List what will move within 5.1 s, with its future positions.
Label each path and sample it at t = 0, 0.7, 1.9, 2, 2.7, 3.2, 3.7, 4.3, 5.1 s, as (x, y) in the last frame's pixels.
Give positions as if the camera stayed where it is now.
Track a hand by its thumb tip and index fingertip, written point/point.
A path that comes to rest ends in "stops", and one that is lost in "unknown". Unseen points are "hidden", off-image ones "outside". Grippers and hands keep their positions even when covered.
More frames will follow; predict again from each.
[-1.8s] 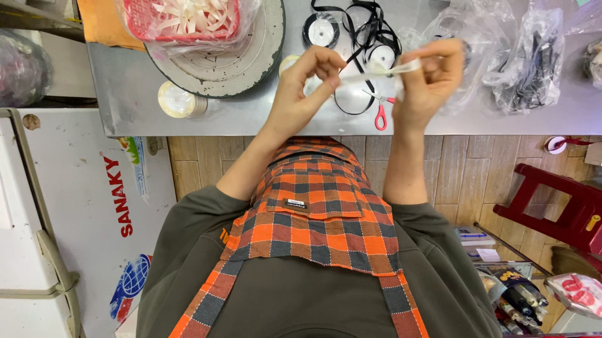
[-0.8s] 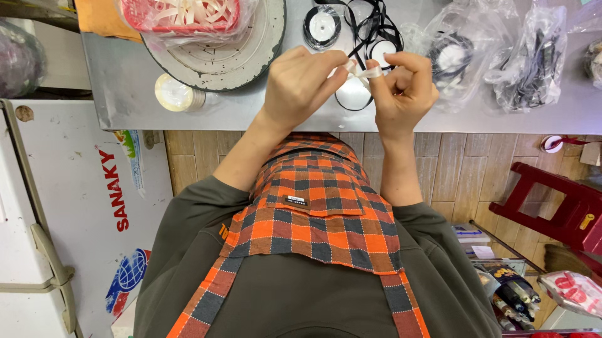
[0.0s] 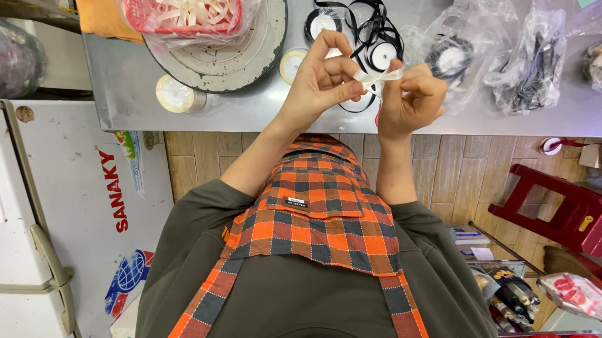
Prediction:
white ribbon bow: (373, 79) (369, 75) (366, 77) (375, 77) (362, 62) (358, 45) (359, 42) (359, 49) hidden
red-handled scissors: (379, 115) (379, 115) (379, 115) (379, 115) (379, 115) (390, 105) (396, 116) (355, 110) (365, 101)
left hand: (359, 87)/(350, 52) (355, 68)/(348, 64) (356, 81)/(353, 51) (357, 86)/(354, 54) (356, 85)/(340, 68) (348, 85)/(355, 57) (345, 97)/(360, 53) (343, 103)/(360, 60) (205, 14)/(191, 32)
right hand: (392, 62)/(407, 82) (383, 66)/(409, 80) (372, 83)/(376, 78) (379, 76)/(381, 72) (378, 81)/(389, 68) (387, 124)/(400, 109) (392, 135)/(393, 110) (362, 140)/(359, 114) (377, 116)/(387, 101)

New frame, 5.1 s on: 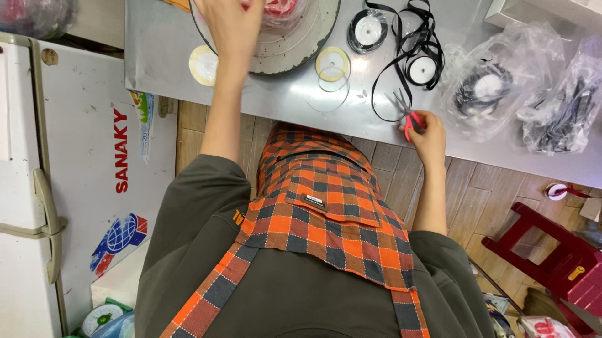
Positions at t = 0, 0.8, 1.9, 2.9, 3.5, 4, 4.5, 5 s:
white ribbon bow: (329, 94) (360, 94) (443, 94) (438, 81) (440, 87) (438, 92) (430, 94) (434, 98)
red-handled scissors: (407, 113) (443, 125) stops
left hand: outside/(245, 6) (358, 106)/(352, 100) (410, 87)/(402, 93) (416, 88)/(427, 81) (410, 87)/(422, 87) (423, 99)/(429, 89) (417, 99)/(430, 88) (413, 111)/(432, 93)
right hand: (404, 128)/(417, 115) (377, 91)/(369, 91) (504, 93)/(476, 103) (444, 82)/(435, 81) (456, 80)/(446, 79) (435, 85)/(426, 87) (422, 96)/(417, 92) (422, 101)/(420, 94)

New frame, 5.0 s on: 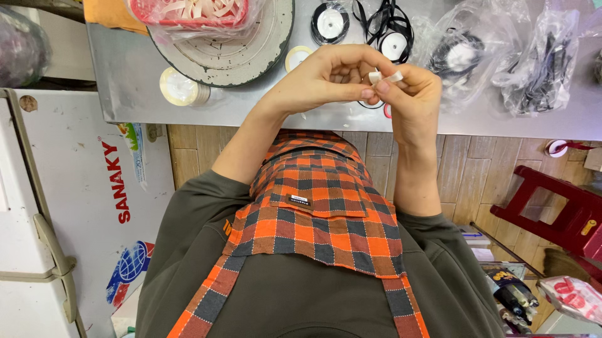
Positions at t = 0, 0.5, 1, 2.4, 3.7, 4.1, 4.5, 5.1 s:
white ribbon bow: (384, 78) (373, 88) (388, 87) (368, 65) (382, 75) (379, 74) (377, 81) (378, 83)
left hand: (372, 94)/(387, 74) (365, 82)/(366, 56) (383, 96)/(387, 73) (344, 54)/(337, 57) (368, 78)/(370, 65) (366, 73)/(367, 69) (366, 80)/(370, 77) (368, 78)/(366, 76)
right hand: (383, 84)/(380, 77) (383, 96)/(380, 89) (394, 84)/(406, 85) (417, 76)/(426, 73) (379, 79)/(378, 73) (403, 80)/(378, 86) (407, 68)/(375, 95) (389, 86)/(371, 95)

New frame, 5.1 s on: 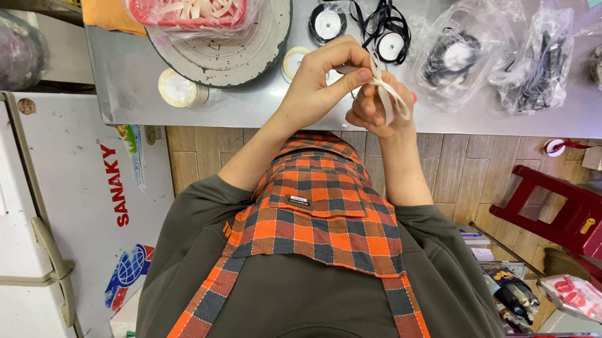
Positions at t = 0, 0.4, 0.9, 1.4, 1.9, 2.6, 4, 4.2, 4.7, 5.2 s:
white ribbon bow: (378, 82) (386, 80) (386, 76) (387, 74) (368, 79) (357, 73) (386, 73) (391, 74) (401, 86) (379, 71)
left hand: (369, 76)/(366, 74) (372, 77)/(374, 74) (376, 79)/(376, 75) (367, 72)/(376, 55) (361, 62)/(360, 61) (354, 50)/(352, 52) (365, 67)/(364, 61) (377, 74)/(369, 47) (372, 94)/(356, 50) (362, 69)/(375, 49)
right hand: (389, 84)/(372, 94) (387, 87)/(378, 88) (379, 72)/(389, 80) (383, 75)/(388, 70) (365, 77)/(374, 78) (380, 83)/(385, 71) (423, 57)/(411, 51) (435, 56)/(429, 39) (441, 51)/(457, 48) (399, 57)/(405, 59)

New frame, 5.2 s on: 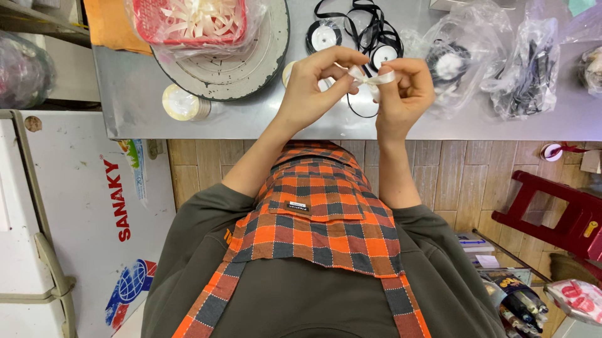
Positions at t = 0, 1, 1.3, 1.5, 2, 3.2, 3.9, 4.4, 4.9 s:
white ribbon bow: (367, 80) (370, 83) (370, 82) (368, 81) (362, 81) (367, 83) (375, 78) (375, 41) (369, 37)
red-handled scissors: (380, 106) (380, 106) (380, 106) (380, 106) (380, 106) (380, 106) (380, 106) (395, 103) (395, 121)
left hand: (350, 79)/(361, 60) (355, 82)/(365, 56) (358, 72)/(358, 62) (355, 75)/(349, 70) (347, 71)/(329, 76) (358, 86)/(355, 55) (363, 95)/(348, 73) (358, 86)/(370, 60) (351, 98)/(366, 56)
right hand: (385, 66)/(391, 68) (378, 68)/(390, 67) (377, 70)/(389, 67) (379, 72)/(391, 74) (376, 72)/(395, 95) (366, 96)/(373, 88) (386, 99)/(392, 84) (385, 125)/(403, 116) (388, 144)/(385, 123)

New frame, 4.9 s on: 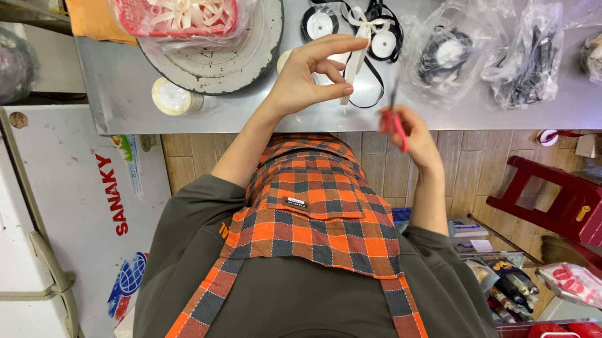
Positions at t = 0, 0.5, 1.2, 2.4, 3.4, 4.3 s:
white ribbon bow: (365, 25) (361, 39) hidden hidden hidden hidden
white ribbon strip: hidden hidden (288, 79) (363, 82) (370, 80) (374, 74)
red-handled scissors: (394, 115) (352, 113) (378, 95) (367, 104) stops
left hand: (348, 91)/(362, 46) (340, 101)/(357, 56) (283, 66)/(263, 42) (344, 78)/(328, 96) (351, 81)/(357, 81) (366, 88)/(377, 68)
right hand: (386, 136)/(384, 114) (359, 142)/(351, 121) (381, 114)/(396, 96) (421, 54)/(437, 27) (402, 78)/(393, 75) (376, 71)/(372, 73)

